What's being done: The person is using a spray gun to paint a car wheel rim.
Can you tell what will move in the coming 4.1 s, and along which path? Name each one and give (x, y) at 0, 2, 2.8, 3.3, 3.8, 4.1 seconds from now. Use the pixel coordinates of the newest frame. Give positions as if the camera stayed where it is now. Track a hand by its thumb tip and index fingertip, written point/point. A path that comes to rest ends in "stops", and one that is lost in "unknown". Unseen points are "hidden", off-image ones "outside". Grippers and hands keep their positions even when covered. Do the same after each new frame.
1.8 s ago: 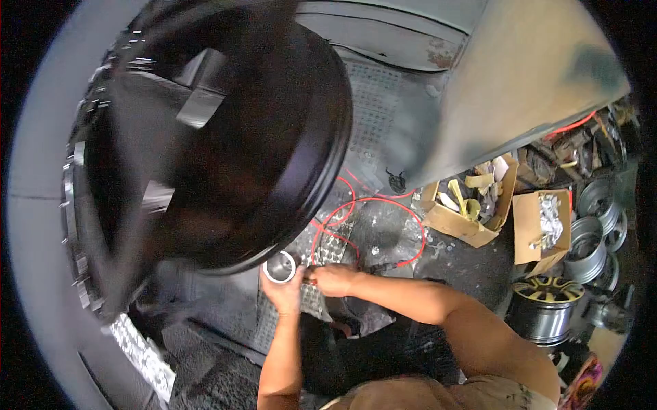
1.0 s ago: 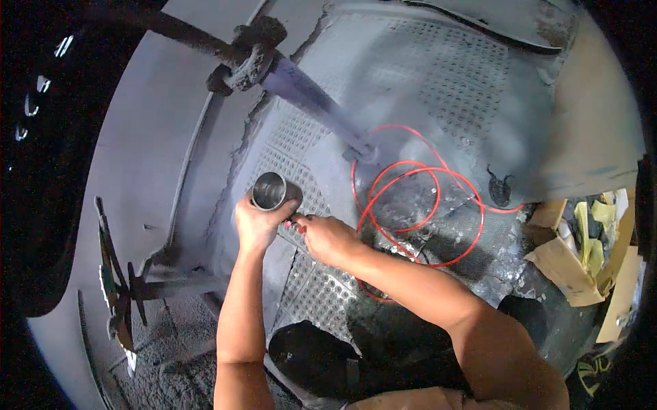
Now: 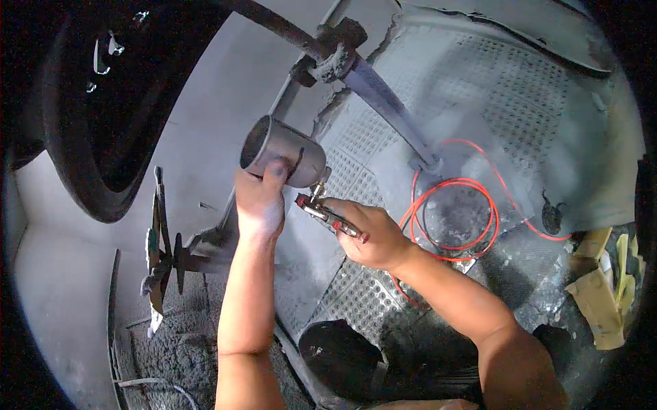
metal spray gun with paint cup: (316, 197) (368, 77) (396, 62) (408, 74) (416, 78) (419, 78)
black multi-spoke wheel rim: (113, 87) (121, 70) (129, 68) (147, 68) (154, 65) (117, 72)
left hand: (286, 159)/(283, 138) (119, 268)/(107, 201) (126, 361)/(94, 242) outside/(84, 270) (157, 387)/(92, 254) (125, 204)/(130, 166)
right hand: (342, 227)/(325, 200) (363, 94)/(337, 88) (393, 90)/(364, 74) (403, 93)/(372, 71) (400, 96)/(376, 87) (394, 88)/(373, 108)

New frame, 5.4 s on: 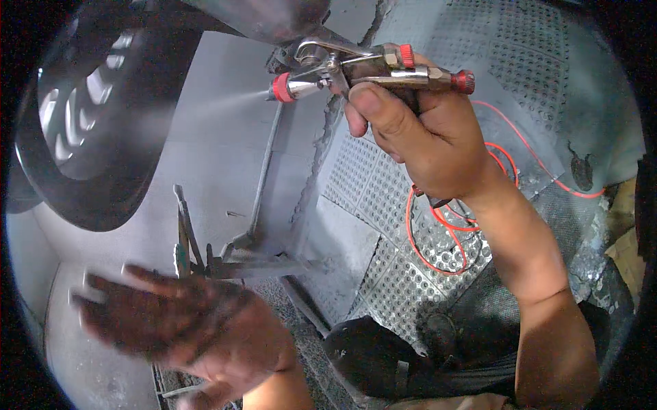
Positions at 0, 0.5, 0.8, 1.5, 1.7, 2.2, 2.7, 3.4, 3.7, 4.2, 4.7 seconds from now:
metal spray gun with paint cup: (349, 68) (318, 95) (308, 94) (316, 93) (324, 89) (328, 88) (325, 102) (348, 73) (319, 61) (316, 54) (318, 50)
black multi-spoke wheel rim: (103, 108) (94, 113) (86, 122) (94, 117) (98, 111) (97, 107) (99, 110) (109, 94) (92, 105) stops
left hand: outside/(91, 307) (140, 360)/(105, 273) (158, 336)/(130, 285) (133, 272)/(121, 202) (131, 267)/(121, 213) (134, 248)/(132, 204) (138, 270)/(132, 218) (142, 384)/(91, 260) (128, 257)/(129, 211) (136, 239)/(135, 210) (136, 253)/(132, 207)
right hand: (351, 98)/(346, 94) (325, 136)/(328, 139) (315, 137)/(324, 139) (317, 128)/(327, 128) (325, 125)/(333, 125) (334, 120)/(338, 98) (328, 144)/(320, 126) (352, 110)/(357, 96) (322, 102)/(331, 93) (314, 84)/(328, 97) (324, 75)/(326, 87)

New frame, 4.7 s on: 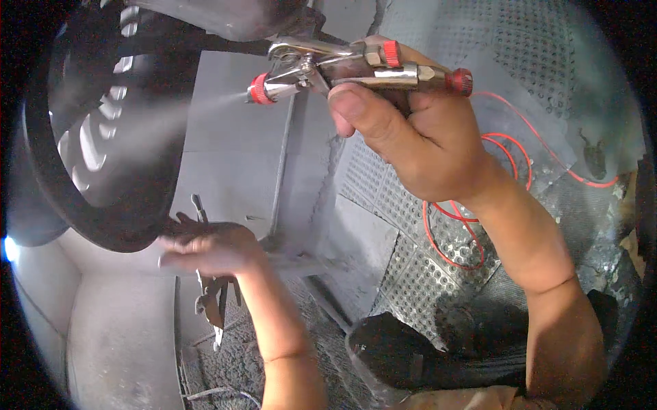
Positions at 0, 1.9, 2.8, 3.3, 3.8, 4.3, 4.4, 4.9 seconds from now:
metal spray gun with paint cup: (326, 68) (303, 58) (330, 36) (331, 33) (325, 40) (322, 66) (312, 72) (308, 73)
left hand: (161, 266)/(154, 221) (153, 273)/(150, 239) (154, 320)/(129, 252) (155, 300)/(138, 241) (156, 294)/(139, 240) (158, 262)/(156, 218) (158, 285)/(150, 232) (155, 304)/(143, 252)
right hand: (335, 95)/(338, 104) (293, 103)/(288, 101) (324, 74)/(319, 99) (327, 69)/(311, 83) (310, 77)/(293, 73) (327, 98)/(315, 98) (321, 105)/(303, 106) (301, 111)/(308, 111)

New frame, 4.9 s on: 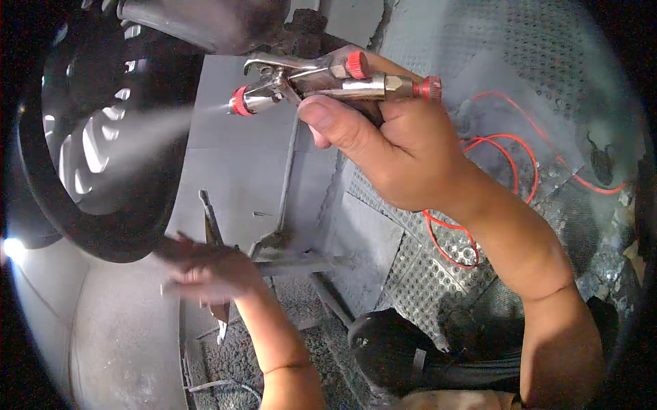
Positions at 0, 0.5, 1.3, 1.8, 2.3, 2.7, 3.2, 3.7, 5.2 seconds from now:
metal spray gun with paint cup: (306, 80) (309, 75) (329, 125) (356, 109) hidden hidden hidden hidden hidden
black multi-spoke wheel rim: (105, 128) (103, 133) (120, 142) (64, 176) (91, 107) (111, 81) (68, 150) (131, 68) (49, 166)
left hand: (160, 296)/(150, 247) (164, 338)/(139, 275) (175, 322)/(140, 268) (188, 271)/(157, 244) (180, 242)/(97, 199) (195, 220)/(141, 199) (202, 206)/(173, 198) (218, 134)/(188, 145) (168, 215)/(167, 182)
right hand: (299, 117)/(307, 116) (310, 115)/(316, 102) (335, 154)/(340, 154) (359, 157)/(361, 129) (582, 210)/(592, 132) unknown

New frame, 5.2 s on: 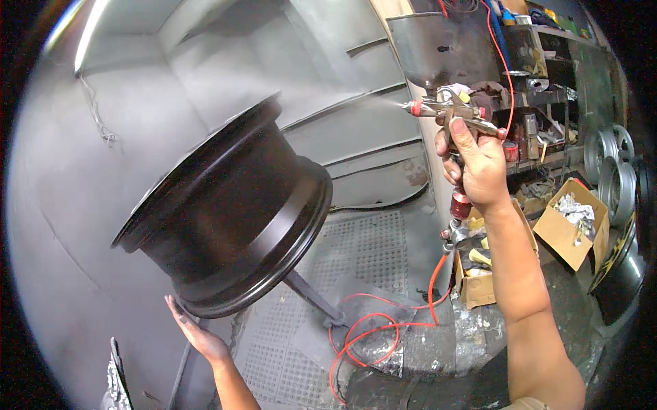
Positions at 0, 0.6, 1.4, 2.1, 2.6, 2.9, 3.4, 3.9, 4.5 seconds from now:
metal spray gun with paint cup: (452, 108) (467, 150) (566, 112) hidden hidden hidden hidden hidden hidden
black multi-spoke wheel rim: (228, 207) (232, 214) (244, 203) stops
left hand: (180, 319)/(169, 299) (162, 281)/(178, 281) outside unknown
right hand: (458, 118)/(441, 124) (468, 166)/(460, 157) (577, 134)/(565, 133) unknown

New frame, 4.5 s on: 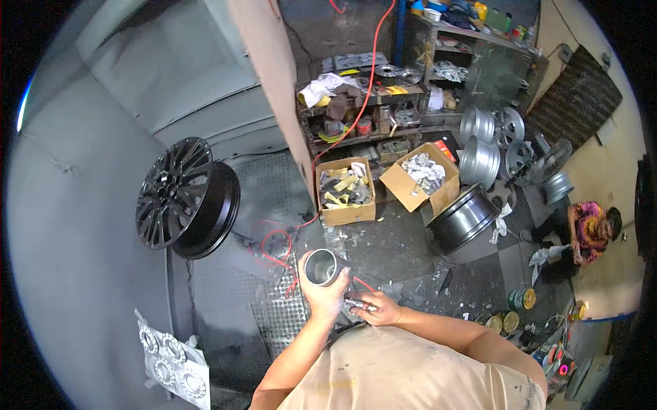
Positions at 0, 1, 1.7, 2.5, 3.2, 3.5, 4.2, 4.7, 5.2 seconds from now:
metal spray gun with paint cup: (341, 287) (337, 294) (326, 302) (319, 291) (340, 290) (350, 284) (327, 284) (294, 273) (246, 246)
left hand: (347, 269)/(314, 254) (334, 277)/(302, 273) (321, 283)/(287, 279) (318, 275)/(297, 261) (354, 288)/(330, 262) (364, 284)/(343, 263) (326, 296)/(325, 288) (291, 286)/(286, 280) (257, 302)/(273, 293)
right hand: (353, 313)/(346, 297) (359, 312)/(355, 303) (344, 321)/(337, 309) (325, 316)/(329, 310) (341, 313)/(346, 311) (352, 307)/(356, 306) (338, 298)/(334, 296) (305, 292)/(300, 285) (252, 262)/(246, 254)

